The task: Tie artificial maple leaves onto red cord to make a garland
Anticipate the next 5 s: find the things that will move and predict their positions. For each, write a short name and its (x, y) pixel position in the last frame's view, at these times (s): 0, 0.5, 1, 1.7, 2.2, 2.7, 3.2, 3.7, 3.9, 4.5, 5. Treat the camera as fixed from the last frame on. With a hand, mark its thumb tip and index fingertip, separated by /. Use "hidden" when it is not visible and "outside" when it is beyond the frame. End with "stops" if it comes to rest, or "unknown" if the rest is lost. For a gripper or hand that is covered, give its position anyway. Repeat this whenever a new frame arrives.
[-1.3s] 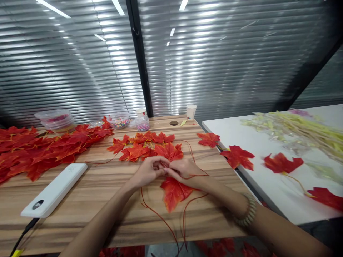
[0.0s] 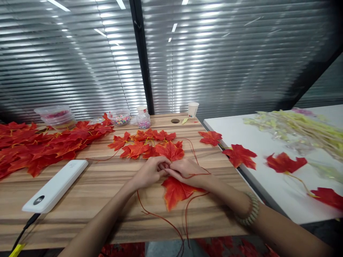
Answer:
red cord: (187, 206) (187, 205) (188, 205) (188, 206) (190, 205) (192, 206) (192, 207) (194, 208) (194, 207) (191, 210) (193, 212)
left hand: (169, 172)/(172, 169) (169, 172)/(172, 169) (167, 172)/(172, 170) (164, 172)/(172, 173) (169, 167)/(171, 165) (173, 166)/(172, 162) (172, 166)/(171, 160) (172, 166)/(170, 160) (171, 164)/(169, 158) (171, 165)/(171, 159) (173, 167)/(173, 161)
right hand: (168, 171)/(171, 175) (169, 171)/(170, 174) (168, 171)/(170, 174) (168, 171)/(171, 175) (168, 168)/(170, 171) (169, 164)/(174, 173) stops

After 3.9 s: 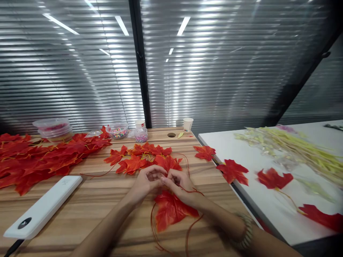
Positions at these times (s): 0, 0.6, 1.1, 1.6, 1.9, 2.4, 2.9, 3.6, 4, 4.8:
red cord: (190, 228) (186, 230) (189, 233) (194, 237) (192, 232) (197, 234) (194, 234) (205, 221) (206, 219) (205, 217)
red maple leaf sprig: (171, 205) (170, 208) (171, 210) (179, 215) (174, 211) (175, 211) (174, 210) (174, 213) (175, 211) (174, 209)
right hand: (163, 179)/(170, 187) (163, 179)/(168, 192) (164, 180)/(174, 191) (166, 176)/(172, 188) (164, 175)/(168, 185) (163, 178)/(168, 187) (162, 176)/(165, 188) (161, 183)/(167, 195) (161, 182)/(167, 192) (160, 179)/(165, 190)

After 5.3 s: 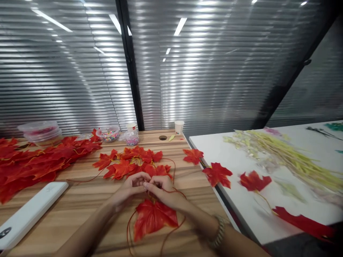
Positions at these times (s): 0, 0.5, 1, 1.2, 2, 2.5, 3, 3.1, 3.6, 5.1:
red cord: (173, 231) (168, 235) (170, 231) (171, 232) (170, 232) (169, 229) (165, 227) (165, 224) (166, 219) (164, 219)
red maple leaf sprig: (153, 213) (156, 208) (157, 206) (157, 207) (158, 207) (152, 200) (152, 195) (155, 194) (161, 186) (162, 178)
left hand: (150, 186)/(151, 180) (150, 186)/(152, 177) (152, 185)/(153, 176) (151, 185)/(153, 176) (151, 186)/(152, 178) (141, 174)/(143, 168) (142, 173)/(145, 169) (141, 173)/(145, 168) (145, 179)/(150, 173) (119, 159)/(118, 158)
right hand: (146, 183)/(149, 193) (149, 183)/(151, 190) (150, 184)/(153, 190) (150, 184)/(153, 190) (149, 185)/(151, 190) (160, 166)/(161, 175) (153, 175)/(151, 181) (156, 170)/(155, 178) (160, 167)/(157, 169) (154, 196)/(145, 190)

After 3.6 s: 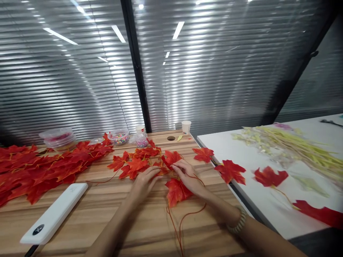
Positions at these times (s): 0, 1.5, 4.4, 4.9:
red cord: (185, 216) (182, 216) (180, 177) (172, 182)
red maple leaf sprig: (176, 184) (176, 176) (163, 165) (163, 165)
red maple leaf sprig: hidden (143, 162) (137, 170) (140, 174)
left hand: (160, 178)/(164, 172) (134, 159)/(133, 158) (131, 156)/(132, 154) (137, 158)/(140, 153)
right hand: (174, 165)/(170, 168) (170, 193)/(160, 189) (182, 161)/(178, 161) (177, 166)/(175, 165)

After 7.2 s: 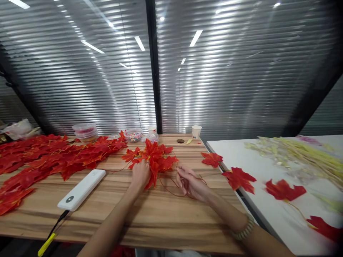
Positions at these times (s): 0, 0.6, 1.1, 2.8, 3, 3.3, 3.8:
red cord: (177, 193) (184, 177) (193, 175) (202, 182) (189, 180) (184, 198) (183, 201)
red maple leaf sprig: (153, 161) (151, 161) (154, 159) (136, 154) (135, 153) (150, 160) (164, 171)
left hand: (147, 166)/(148, 168) (150, 164)/(150, 154) (148, 163)/(152, 158) (136, 153)/(135, 159) (137, 152)/(139, 155) (149, 158)/(149, 163) (165, 172)/(164, 170)
right hand: (178, 170)/(178, 172) (190, 159)/(191, 163) (205, 161)/(207, 163) (209, 153)/(209, 160) (194, 157)/(194, 159) (174, 169)/(172, 171) (172, 172)/(170, 175)

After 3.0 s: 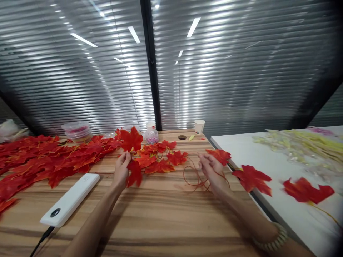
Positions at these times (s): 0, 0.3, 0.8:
red cord: (196, 183) (191, 207) (190, 211)
red maple leaf sprig: (131, 153) (149, 162) (166, 173)
left hand: (133, 152)/(135, 155) (148, 160)/(148, 165) (167, 175)/(165, 172)
right hand: (201, 156)/(200, 159) (177, 171)/(175, 173) (175, 175)/(173, 179)

